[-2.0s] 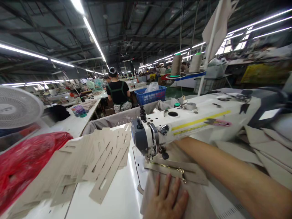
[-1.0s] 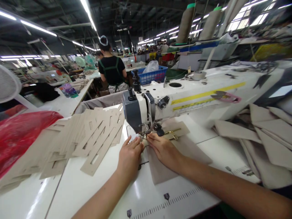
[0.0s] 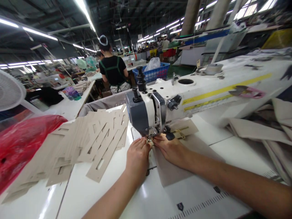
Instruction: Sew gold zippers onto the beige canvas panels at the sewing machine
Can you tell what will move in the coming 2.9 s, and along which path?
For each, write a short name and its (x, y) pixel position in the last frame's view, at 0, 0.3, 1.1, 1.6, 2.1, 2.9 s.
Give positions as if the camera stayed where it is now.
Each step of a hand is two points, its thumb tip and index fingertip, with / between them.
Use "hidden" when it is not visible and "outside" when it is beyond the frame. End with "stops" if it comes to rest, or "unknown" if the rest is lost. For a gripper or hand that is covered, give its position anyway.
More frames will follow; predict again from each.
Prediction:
beige canvas panel with gold zipper and slotted trim: (182, 153) (182, 154) (182, 152) (180, 154) (182, 154) (186, 185)
left hand: (151, 145)/(152, 147) (150, 144)/(152, 147) (150, 144)/(151, 145) (148, 144)/(151, 146) (149, 146)/(152, 149) (168, 206)/(164, 191)
right hand: (156, 144)/(149, 145) (156, 143)/(149, 144) (157, 143)/(152, 145) (157, 142)/(150, 145) (157, 143)/(151, 147) outside/(170, 202)

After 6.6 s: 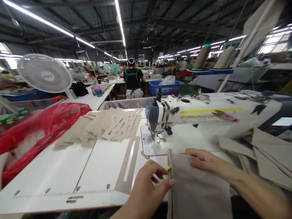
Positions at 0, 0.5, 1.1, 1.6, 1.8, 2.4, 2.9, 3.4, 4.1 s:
beige canvas panel with gold zipper: (197, 186) (214, 168) (184, 169) (183, 163) (186, 165) (185, 161) (181, 160) (181, 161) (179, 163)
beige slotted zipper trim strip: (128, 164) (128, 164) (128, 164) (128, 164) (128, 164) (128, 164) (128, 164) (128, 164) (141, 180)
left hand: (172, 182)/(168, 177) (191, 151)/(195, 155) (170, 183)/(163, 155) (175, 189)/(163, 153) (176, 188)/(164, 149) (177, 187)/(162, 147) (174, 189)/(162, 146) (173, 192)/(172, 176) (133, 196)/(145, 180)

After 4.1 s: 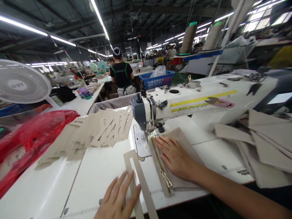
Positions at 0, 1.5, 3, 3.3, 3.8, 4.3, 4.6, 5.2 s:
beige canvas panel with gold zipper: (176, 161) (179, 172) (173, 156) stops
beige slotted zipper trim strip: (139, 186) (154, 177) (158, 164) (157, 163) (151, 163) (150, 163) (155, 164) (157, 161)
left hand: (130, 209)/(141, 189) (148, 159)/(153, 150) (148, 146)/(153, 141) stops
right hand: (163, 154)/(154, 142) (160, 164)/(151, 150) (159, 153)/(152, 141) (160, 153)/(152, 140) (156, 149)/(151, 136) (157, 149)/(153, 135) (157, 151)/(151, 138) (159, 152)/(151, 141)

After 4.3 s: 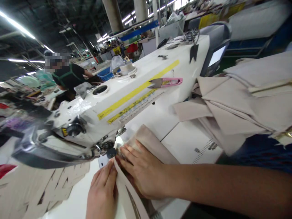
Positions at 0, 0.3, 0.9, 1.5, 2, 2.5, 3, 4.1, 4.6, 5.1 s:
beige canvas panel with gold zipper: (147, 167) (148, 173) (147, 171) (147, 171) (147, 169) (143, 157) (140, 160) (138, 168) (138, 163) (135, 151)
beige slotted zipper trim strip: (128, 193) (130, 193) (131, 187) (129, 189) (131, 190) (129, 177) (120, 179) (115, 177) (117, 180) (117, 165)
left hand: (111, 178)/(118, 165) (113, 177)/(119, 164) (116, 174)/(121, 162) (115, 175)/(120, 163) (116, 173)/(120, 163) (115, 173)/(119, 164) (114, 175)/(119, 165) (124, 193)/(124, 182) (120, 194)/(126, 183) (113, 180)/(121, 171)
right hand: (124, 177)/(116, 157) (128, 177)/(117, 160) (132, 172)/(120, 162) (129, 175)/(114, 163) (129, 173)/(115, 160) (125, 160)/(117, 155) (131, 216)/(128, 210) outside/(124, 210) outside/(131, 217) (124, 187)/(124, 191)

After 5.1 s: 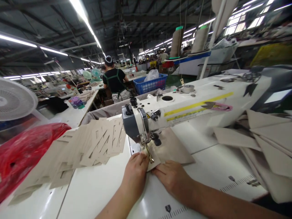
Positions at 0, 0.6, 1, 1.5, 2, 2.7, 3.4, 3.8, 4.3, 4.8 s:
beige canvas panel with gold zipper: (168, 149) (165, 145) (163, 146) (162, 144) (165, 144) (165, 148) (166, 143) (164, 140) (161, 138) (161, 139)
left hand: (145, 162)/(152, 159) (141, 160)/(149, 156) (139, 167)/(141, 167) (141, 165)/(144, 164) (151, 170)/(153, 172) (149, 176)/(146, 170) (147, 165)/(151, 162) (147, 160)/(151, 156) (146, 157)/(150, 156) (146, 154)/(148, 155)
right hand: (155, 172)/(151, 176) (153, 160)/(149, 159) (155, 149)/(151, 150) (152, 149)/(149, 152) (151, 147)/(150, 151) (154, 161)/(152, 162) (155, 165)/(153, 165) (156, 160)/(153, 161) (154, 151)/(149, 153) (152, 150)/(148, 152)

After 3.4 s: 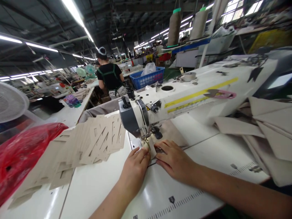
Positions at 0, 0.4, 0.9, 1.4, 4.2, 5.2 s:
beige canvas panel with gold zipper: (167, 136) (164, 133) (162, 132) (162, 132) (178, 164) (177, 163)
beige slotted zipper trim strip: (149, 146) (149, 142) (147, 144) (147, 143) (163, 142) (169, 134)
left hand: (148, 160)/(152, 156) (148, 154)/(151, 150) (147, 151)/(151, 150) (146, 148)/(149, 149) (142, 153)/(146, 151) (146, 149)/(147, 150)
right hand: (157, 159)/(154, 159) (157, 154)/(154, 155) (154, 145)/(149, 148) (153, 144)/(149, 146) (161, 126)/(161, 128) (151, 145)/(147, 146)

